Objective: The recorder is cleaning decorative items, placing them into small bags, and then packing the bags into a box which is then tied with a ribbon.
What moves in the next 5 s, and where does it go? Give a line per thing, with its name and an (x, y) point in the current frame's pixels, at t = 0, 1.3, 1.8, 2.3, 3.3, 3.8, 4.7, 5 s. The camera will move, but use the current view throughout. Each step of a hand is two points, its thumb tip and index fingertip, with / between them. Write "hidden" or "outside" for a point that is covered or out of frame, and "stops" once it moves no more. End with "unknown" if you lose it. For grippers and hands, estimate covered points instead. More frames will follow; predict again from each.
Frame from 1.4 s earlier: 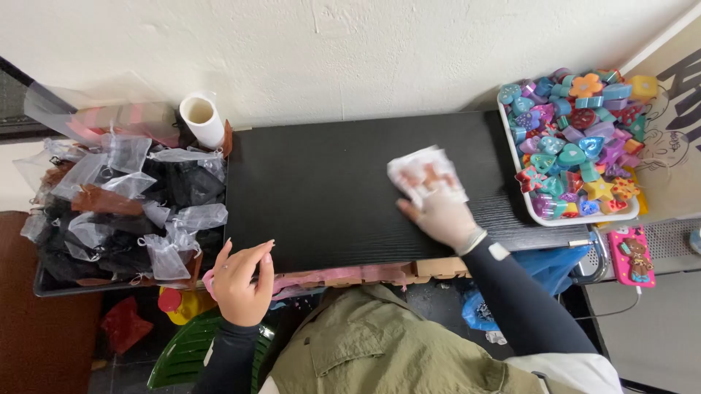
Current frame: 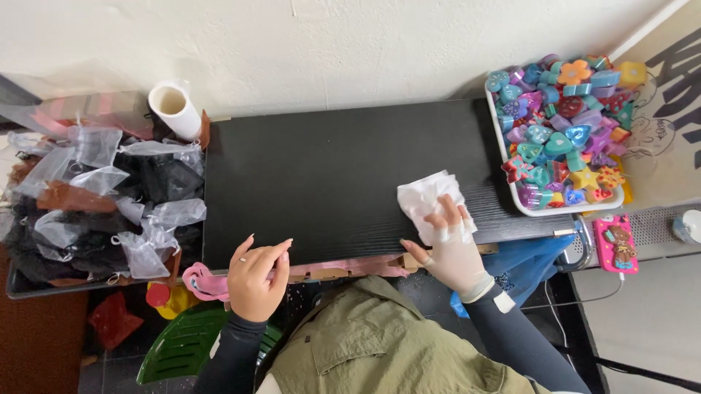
white tissue: (434, 205) (486, 191) stops
small cardboard box: (414, 262) (414, 262) (431, 256) (464, 266) (389, 212) (376, 172) (391, 177) (391, 177)
blue plastic bag: (521, 266) (521, 266) (521, 266) (521, 266) (521, 266) (511, 267) (511, 286) (517, 283)
left hand: (283, 251)/(288, 242) (296, 223)/(299, 218) (302, 221)/(305, 216) (303, 224)/(305, 218) (386, 285)/(365, 219) (367, 234)/(357, 177) (442, 313)/(451, 307) (447, 301)/(448, 289)
right hand: (407, 244)/(428, 212) (446, 274)/(467, 267) (399, 265)/(438, 246) (456, 297)/(483, 267) (403, 285)/(382, 252) (462, 299)/(471, 308) (432, 309)/(436, 309) (437, 314)/(443, 315)

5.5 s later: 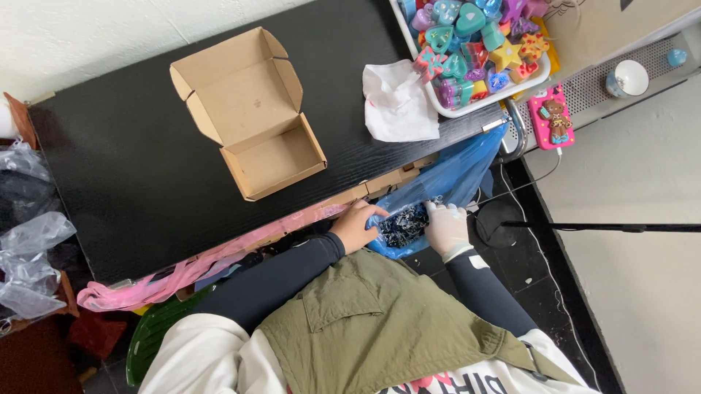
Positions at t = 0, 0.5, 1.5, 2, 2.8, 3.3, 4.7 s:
blue plastic bag: (429, 199) (442, 189) (432, 196) (446, 184) (456, 175) (463, 161) (463, 161)
clump of blue, black and white shredded paper: (403, 225) (391, 224) (475, 181) (412, 205) (412, 215) (352, 222) (241, 163)
left hand: (375, 229)/(382, 217) (385, 240)/(388, 214) (384, 234)/(384, 223) (386, 231)/(385, 223) (369, 238)/(388, 216) (342, 192)/(367, 189) (265, 146)/(261, 134)
right hand: (427, 226)/(430, 201) (380, 231)/(382, 220) (458, 177)/(459, 179) (421, 193)/(413, 203) (415, 208)/(414, 222) (342, 233)/(321, 217) (292, 144)/(274, 86)

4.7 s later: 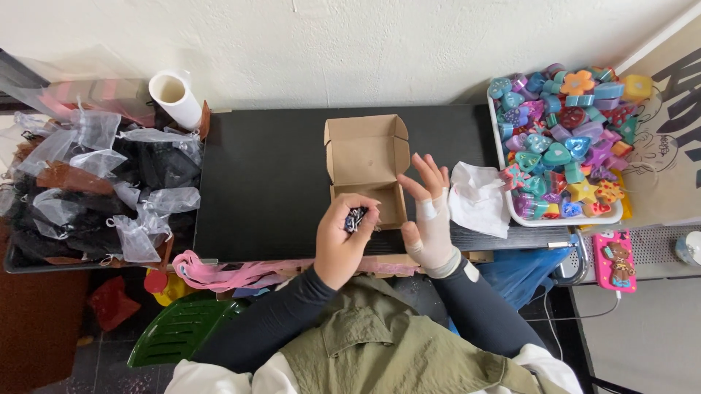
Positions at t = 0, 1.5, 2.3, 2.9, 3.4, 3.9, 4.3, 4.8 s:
white tissue: (479, 199) (479, 199) (479, 199) (474, 190) (459, 234) (495, 232) (527, 231) (570, 228)
clump of blue, black and white shredded paper: (356, 219) (378, 221) (379, 216) (385, 211) stops
left hand: (376, 213)/(374, 202) (370, 245)/(366, 227) (371, 237)/(356, 222) (357, 245)/(359, 236) (362, 240)/(360, 220) (354, 234)/(342, 203) (353, 236)/(346, 208) (351, 238)/(346, 214)
right hand: (403, 221)/(402, 175) (385, 244)/(386, 220) (388, 256)/(400, 224) (465, 215)/(481, 186) (459, 247)/(454, 236) (519, 220)/(536, 198) (512, 214)/(534, 205) (528, 212)/(554, 208)

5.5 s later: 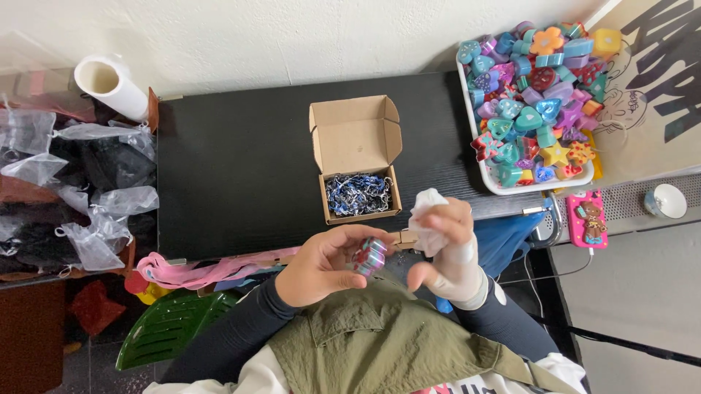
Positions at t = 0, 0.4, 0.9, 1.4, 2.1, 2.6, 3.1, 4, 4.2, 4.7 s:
white tissue: (428, 219) (369, 235) (388, 242) (426, 232) (410, 211) (439, 201) (538, 166) (391, 226) (391, 225) (361, 233)
purple and red flower ornament: (369, 256) (365, 248) (360, 239) (338, 224) (355, 215) (356, 218) (332, 212) (336, 241) (338, 244) (339, 226)
left hand: (367, 283)/(384, 233) (363, 259)/(364, 222) (366, 255)/(360, 226) (317, 236)/(351, 200) (339, 228)/(363, 194) (338, 231)/(365, 195) (315, 225)/(339, 191) (329, 263)/(337, 221) (331, 266)/(340, 224) (340, 255)/(345, 209)
right hand: (399, 287)/(420, 230) (368, 262)/(368, 248) (376, 260)/(383, 247) (429, 240)/(428, 221) (365, 244)/(371, 221) (400, 236)/(410, 228) (504, 178)/(508, 173) (354, 259)/(351, 250) (355, 268)/(359, 256) (353, 255)/(353, 244)

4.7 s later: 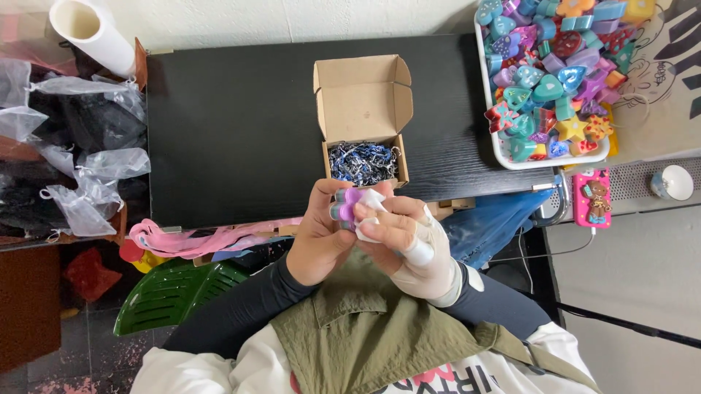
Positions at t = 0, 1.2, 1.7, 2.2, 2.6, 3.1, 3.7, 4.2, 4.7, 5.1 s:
white tissue: (372, 214) (391, 249) (408, 229) (383, 229) (398, 225) (394, 243) (385, 248) (392, 258) (391, 269) (475, 213)
purple and red flower ornament: (348, 206) (368, 240) (335, 190) (364, 205) (371, 211) (361, 225) (376, 232) (364, 233) (376, 225) (293, 185)
left hand: (348, 237)/(354, 187) (374, 266)/(359, 225) (314, 204)/(359, 185) (350, 224)/(365, 193) (365, 230)/(366, 199) (367, 250)/(350, 213) (358, 243)/(367, 230) (356, 243)/(331, 218) (365, 238)/(349, 215) (290, 200)/(271, 158)
right hand: (362, 237)/(364, 226) (383, 240)/(402, 239) (436, 205)/(451, 196) (376, 234)/(408, 222) (383, 217)/(417, 224) (385, 250)/(424, 235) (386, 256)/(398, 224) (405, 253)/(415, 244) (390, 234)/(367, 206) (528, 153)/(539, 146)

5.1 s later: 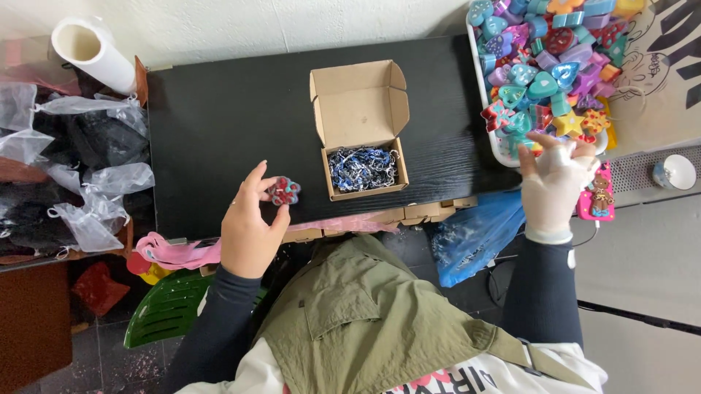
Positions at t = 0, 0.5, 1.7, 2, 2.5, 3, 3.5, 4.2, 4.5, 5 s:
white tissue: (470, 211) (551, 153) (405, 208) (379, 213) (383, 238) (396, 236) (369, 255) (383, 279) (375, 277) (402, 226)
purple and red flower ornament: (284, 192) (271, 182) stops
teal heart ornament: (518, 146) (520, 147) (356, 228) (359, 242) (355, 243) (358, 232) (333, 226) (366, 234) (345, 238) (325, 204)
left hand: (284, 206)/(263, 166) (292, 197)/(246, 160) (356, 243)/(363, 192) (353, 248)/(361, 199) (346, 241)/(338, 179) (370, 246)/(363, 194) (353, 238)/(339, 200) (366, 270)/(380, 220) (355, 241)/(366, 218) (304, 195)/(353, 188)
right hand: (520, 149)/(531, 142) (510, 154)/(533, 143) (392, 260)/(432, 202) (392, 216)/(386, 172) (377, 246)/(362, 223) (381, 235)/(380, 220) (384, 242)/(374, 219) (394, 243)/(362, 222) (375, 230)/(357, 230) (399, 234)/(437, 207)

